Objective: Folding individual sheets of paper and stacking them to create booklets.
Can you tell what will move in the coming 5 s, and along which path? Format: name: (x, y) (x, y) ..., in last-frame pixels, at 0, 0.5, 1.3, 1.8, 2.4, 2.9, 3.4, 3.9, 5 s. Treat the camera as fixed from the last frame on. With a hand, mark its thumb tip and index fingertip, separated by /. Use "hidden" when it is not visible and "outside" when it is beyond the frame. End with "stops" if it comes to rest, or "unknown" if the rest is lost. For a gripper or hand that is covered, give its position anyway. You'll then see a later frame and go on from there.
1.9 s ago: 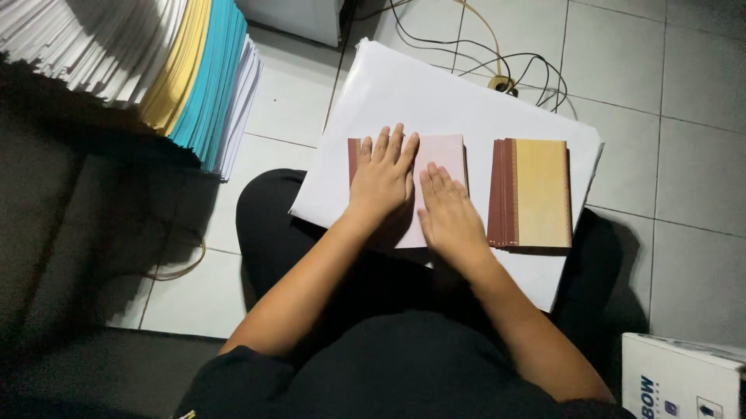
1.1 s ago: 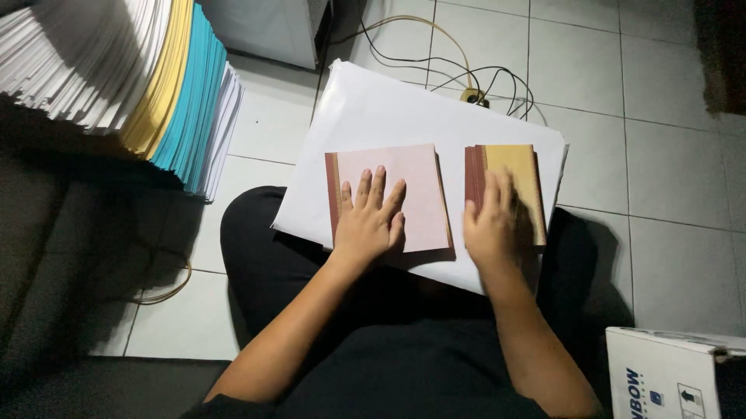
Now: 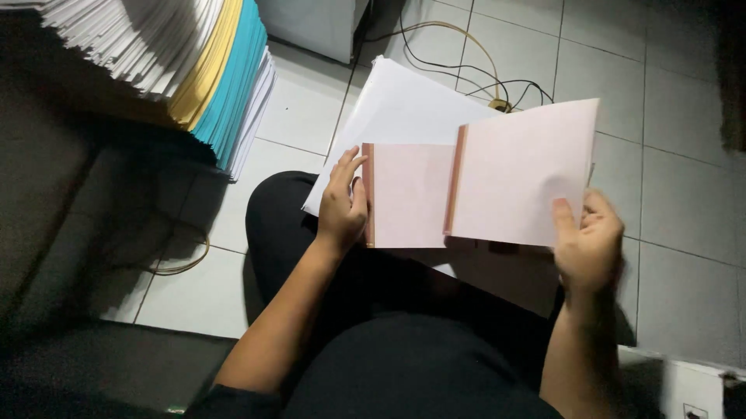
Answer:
pink and yellow folded sheet: (520, 178) (427, 193) (424, 194) (417, 194) stops
pink and yellow folded sheet: hidden (538, 201) (538, 201) (538, 201) (538, 201) (538, 201) (538, 201) (538, 201) (459, 182)
left hand: (358, 187)/(367, 160) (354, 188)/(357, 149) (406, 204)/(380, 164) (398, 195)/(392, 160) (415, 177)/(424, 146) (409, 192)/(419, 161) (427, 209)/(422, 174) (426, 214)/(426, 176) (348, 178)/(353, 150)
right hand: (561, 205)/(565, 194) (472, 210)/(474, 199) (467, 211)/(490, 186) (423, 199)/(419, 170) (422, 201)/(428, 166) (431, 189)/(443, 156) (437, 192)/(447, 158) (503, 225)/(556, 200) (485, 210)/(484, 210)

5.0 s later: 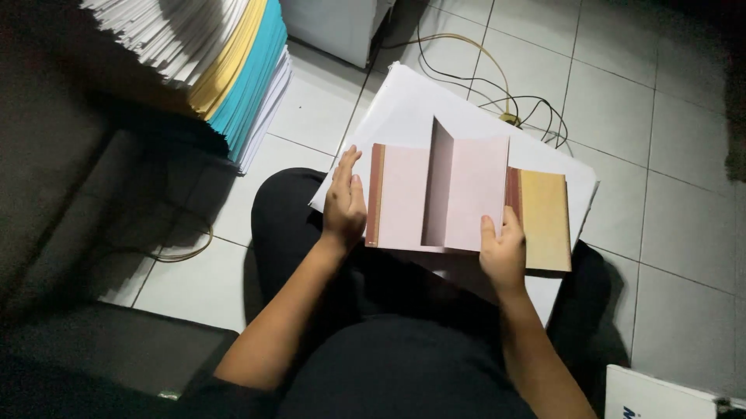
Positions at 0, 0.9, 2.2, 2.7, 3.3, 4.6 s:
pink and yellow folded sheet: (464, 192) (431, 198) (423, 200) (423, 200) (423, 200) hidden
pink and yellow folded sheet: (541, 220) (541, 220) (541, 220) (541, 220) (544, 226) (431, 200)
left hand: (356, 178)/(363, 151) (419, 213)/(413, 176) (423, 180)/(429, 150) (432, 208)/(436, 176) (429, 212)/(433, 182) (420, 214)/(415, 183)
right hand: (488, 221)/(486, 221) (466, 227)/(484, 208) (438, 214)/(450, 182) (505, 222)/(529, 197) (578, 241)/(574, 238) (470, 215)/(474, 205)

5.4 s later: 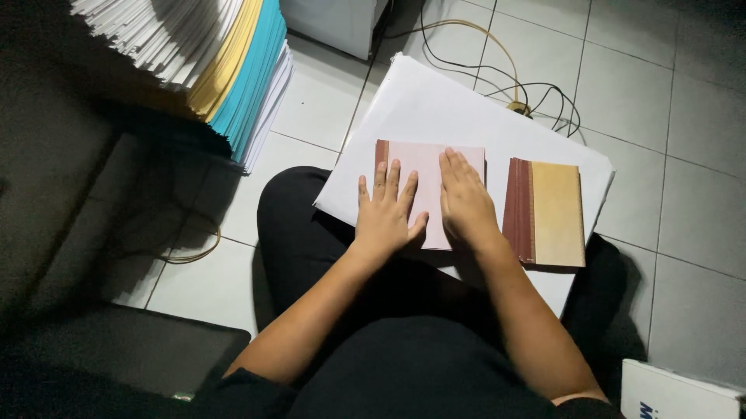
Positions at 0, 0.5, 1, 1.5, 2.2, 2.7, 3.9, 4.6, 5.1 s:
pink and yellow folded sheet: (552, 213) (552, 213) (552, 213) (552, 213) (560, 209) (564, 219) (454, 187) (439, 193) (433, 193)
left hand: (425, 214)/(414, 174) (429, 171)/(427, 139) (427, 172)/(424, 141) (442, 206)/(449, 172) (443, 187)/(451, 154) (388, 188)/(400, 159) (372, 183)/(377, 158) (435, 214)/(418, 174) (435, 211)/(420, 172)
right hand: (447, 187)/(440, 157) (435, 208)/(435, 175) (441, 184)/(451, 152) (447, 212)/(458, 178) (528, 238)/(579, 220) (629, 231)/(649, 235) (482, 205)/(484, 214) (473, 209)/(493, 195) (449, 182)/(448, 150)

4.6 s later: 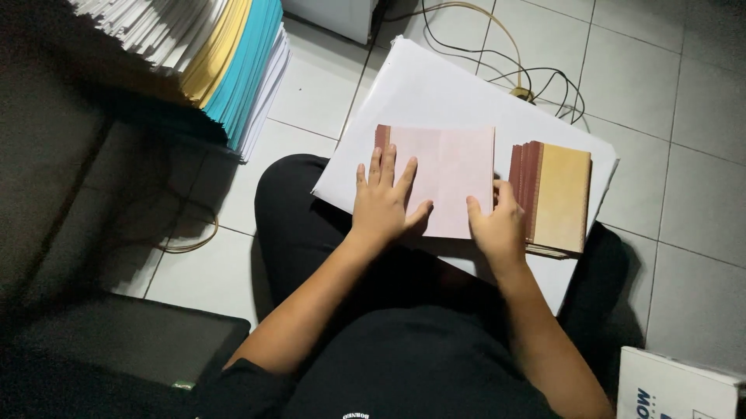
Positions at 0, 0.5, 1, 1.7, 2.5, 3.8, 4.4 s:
pink and yellow folded sheet: (558, 197) (558, 197) (558, 197) (558, 197) (544, 198) (436, 182) (428, 185)
left hand: (431, 203)/(414, 162) (431, 200)/(416, 161) (436, 171)/(435, 140) (438, 185)/(448, 147) (434, 185)/(447, 149) (436, 194)/(435, 164) (434, 195)/(431, 159)
right hand: (470, 198)/(490, 185) (445, 171)/(445, 138) (449, 188)/(459, 157) (451, 201)/(463, 170) (534, 217)/(562, 199) (487, 204)/(500, 177) (444, 173)/(443, 141)

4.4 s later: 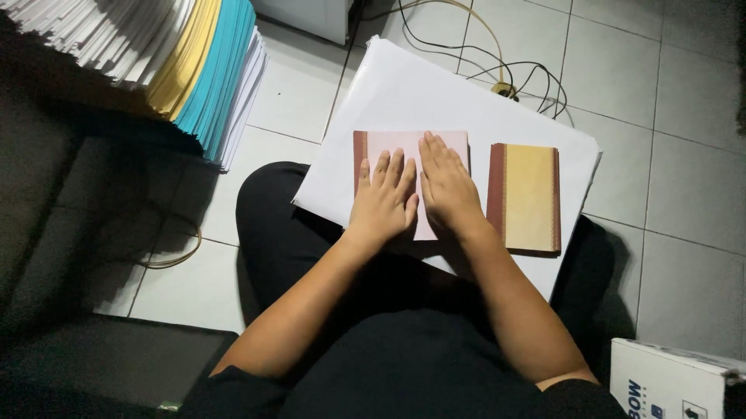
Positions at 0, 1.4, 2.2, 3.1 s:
pink and yellow folded sheet: (523, 197) (523, 197) (618, 172) (411, 189)
left hand: (416, 198)/(411, 161) (419, 213)/(414, 173) (373, 202)/(380, 177) (413, 201)/(406, 169)
right hand: (424, 175)/(421, 142) (486, 218)/(527, 192) (645, 213)/(646, 215) (446, 211)/(463, 188)

